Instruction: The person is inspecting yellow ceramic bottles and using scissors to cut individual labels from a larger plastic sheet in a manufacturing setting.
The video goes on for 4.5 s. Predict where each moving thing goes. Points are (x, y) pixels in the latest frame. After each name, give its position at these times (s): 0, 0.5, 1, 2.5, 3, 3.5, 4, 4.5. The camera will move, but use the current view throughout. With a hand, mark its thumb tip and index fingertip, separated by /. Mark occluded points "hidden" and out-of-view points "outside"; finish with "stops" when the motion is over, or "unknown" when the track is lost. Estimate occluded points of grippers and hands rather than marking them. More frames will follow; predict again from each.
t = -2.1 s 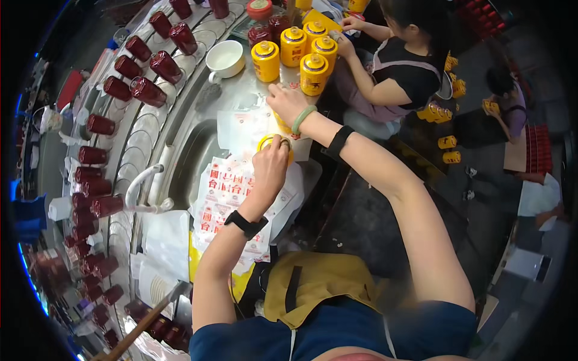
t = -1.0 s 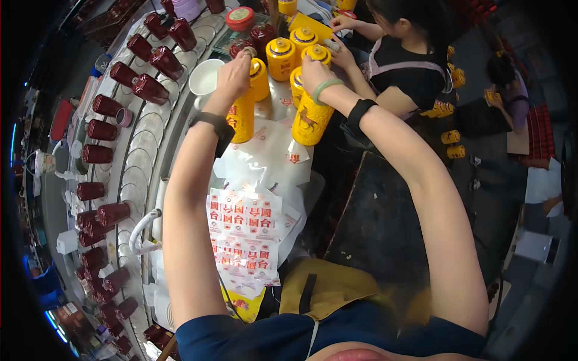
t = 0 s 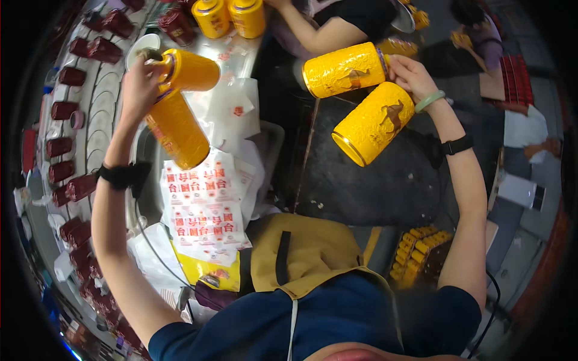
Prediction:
yellow ceramic bottle: (178, 129) (235, 199) (314, 230) (331, 213) (328, 218) (382, 245) (404, 244) (423, 240)
yellow ceramic bottle: (191, 70) (260, 115) (353, 147) (343, 202) stops
yellow ceramic bottle: (343, 69) (440, 153) (463, 193) (363, 210) stops
yellow ceramic bottle: (373, 124) (440, 209) (452, 233) (384, 220) (385, 213) (384, 218) stops
left hand: (158, 68)/(155, 61) (212, 110)/(205, 98) (335, 150)/(333, 142) (336, 219)/(353, 217) (329, 218)/(332, 211) (387, 201)/(385, 181) (425, 195)/(423, 172) (437, 200)/(437, 180)
right hand: (391, 60)/(386, 67) (478, 166)/(471, 169) (485, 206)/(478, 206) (372, 223)/(369, 218) (380, 225)/(378, 220) (403, 252)/(382, 222) (429, 250)/(397, 241) (436, 229)/(403, 251)

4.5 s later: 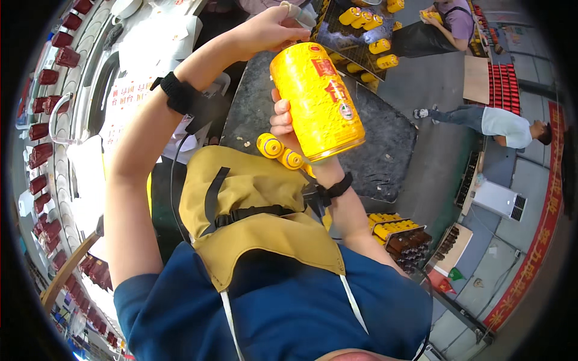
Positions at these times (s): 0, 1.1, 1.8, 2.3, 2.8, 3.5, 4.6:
yellow ceramic bottle: (317, 101) (262, 66) (238, 74) (195, 92) (203, 104) (208, 126) (214, 115)
left hand: (309, 35)/(312, 28) (283, 66)/(294, 65) (264, 51)/(277, 45) (228, 23)/(242, 13) (153, 88)/(151, 79) (152, 132)/(150, 116) (179, 127)/(181, 112)
right hand: (334, 89)/(274, 89) (301, 60)/(265, 63) (280, 57)/(243, 64) (263, 102)/(249, 113) (262, 117)/(237, 103) (225, 146)/(241, 79) (275, 131)/(283, 121)

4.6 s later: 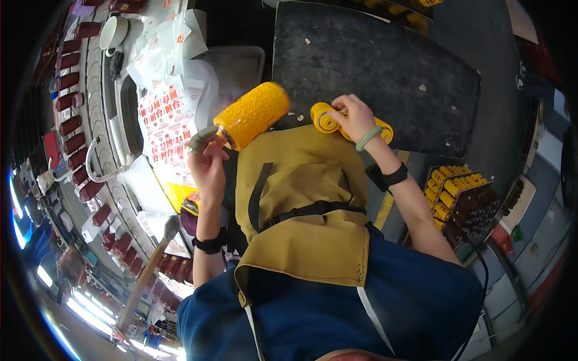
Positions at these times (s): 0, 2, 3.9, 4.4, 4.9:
yellow ceramic bottle: (252, 116) (283, 126) stops
yellow ceramic bottle: (325, 117) (325, 117) (325, 117) (371, 111) (426, 105)
yellow ceramic bottle: (349, 126) (373, 91) (379, 133) stops
yellow ceramic bottle: hidden (272, 12) (332, 100) (319, 124) (313, 126)
left hand: (217, 145)/(212, 130) (376, 110)/(328, 65) (333, 112)/(336, 104) (319, 140)/(321, 133) (334, 146)/(335, 123)
right hand: (326, 115)/(334, 99) (391, 131)/(379, 123) (371, 146)/(375, 142) (357, 126)/(361, 127) (434, 132)/(426, 131)

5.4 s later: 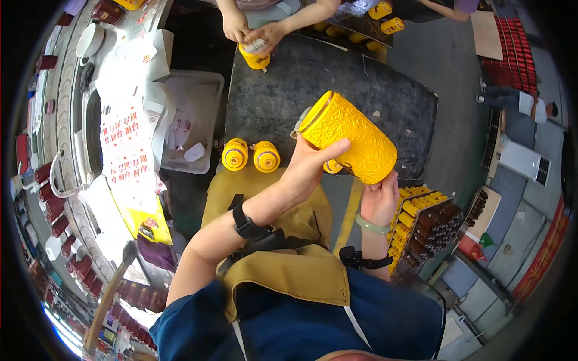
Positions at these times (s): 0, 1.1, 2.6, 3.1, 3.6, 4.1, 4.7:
yellow ceramic bottle: (349, 137) (338, 103) (331, 129) (306, 155) (297, 158) stops
yellow ceramic bottle: hidden hidden (247, 72) (247, 72) (247, 72) (246, 71) (228, 88)
yellow ceramic bottle: hidden hidden (290, 79) (290, 79) (290, 79) (283, 78) (292, 66)
left hand: (345, 142)/(336, 115) (309, 124)/(283, 80) (320, 145)/(296, 105) (269, 177)/(258, 155) (247, 150)/(239, 135) (250, 79)/(251, 77) (209, 93)/(210, 89)
right hand: (395, 172)/(383, 172) (381, 140)/(371, 134) (377, 161)/(365, 162) (323, 168)/(324, 170) (306, 172)/(308, 170) (284, 75)/(283, 67) (265, 71)/(266, 47)

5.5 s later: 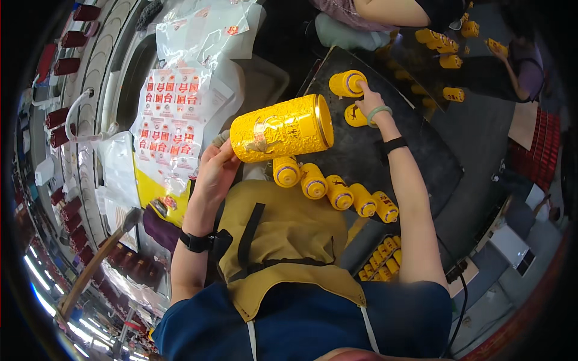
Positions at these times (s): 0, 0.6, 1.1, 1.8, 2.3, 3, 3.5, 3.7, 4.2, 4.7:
yellow ceramic bottle: (362, 199) (362, 199) (362, 199) (362, 199) (362, 199) (362, 201) (371, 218) (381, 232) (383, 228) (366, 203)
yellow ceramic bottle: (282, 128) (288, 137) (297, 152) (327, 174) (343, 152) (357, 172) (348, 168) stops
yellow ceramic bottle: (347, 84) (347, 83) (364, 122) (375, 169) stops
yellow ceramic bottle: (358, 115) (358, 115) (374, 143) (399, 176) (395, 177) stops
left hand: (234, 140)/(240, 132) (254, 177)/(254, 173) (285, 206)/(289, 196) (333, 224)/(336, 215) (330, 199)/(331, 195) (351, 179)/(351, 178) (342, 181)/(345, 179) (345, 183)/(348, 181) (384, 244)/(388, 211) (338, 216)/(329, 193)
right hand: (358, 102)/(359, 83) (356, 100)/(357, 82) (378, 141)/(381, 124) (385, 182)/(385, 172) (383, 191)/(381, 180) (362, 216)/(366, 215) (388, 235)/(388, 235) (399, 256)/(396, 251) (390, 260)/(391, 254) (376, 217)/(376, 217)

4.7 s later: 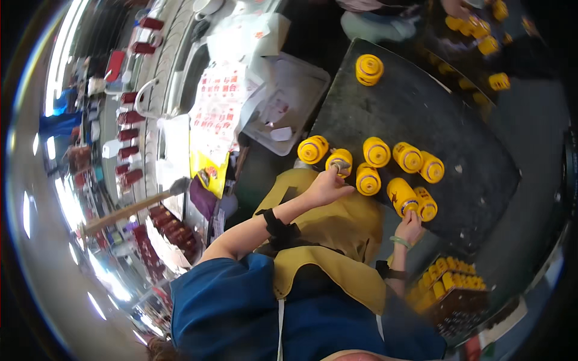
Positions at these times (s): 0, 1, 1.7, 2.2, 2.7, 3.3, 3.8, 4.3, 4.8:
yellow-handled scissors: hidden hidden (281, 244) (281, 244) (287, 237) (256, 226) (252, 202) (271, 179) (266, 174)
left hand: (351, 190)/(345, 167) (219, 199)/(212, 194) (282, 262)/(280, 263) (298, 251)/(298, 254) (296, 231)/(295, 239) (267, 237)/(261, 231) (260, 218)/(248, 209) (284, 212)/(272, 193) (263, 187)/(261, 174)
right hand: (409, 210)/(410, 211) (386, 197)/(394, 193) (356, 150)/(353, 141) (323, 190)/(318, 184) (347, 220)/(343, 212) (267, 236)/(269, 228) (246, 221)/(268, 211) (273, 194)/(282, 182) (268, 184)/(281, 173)

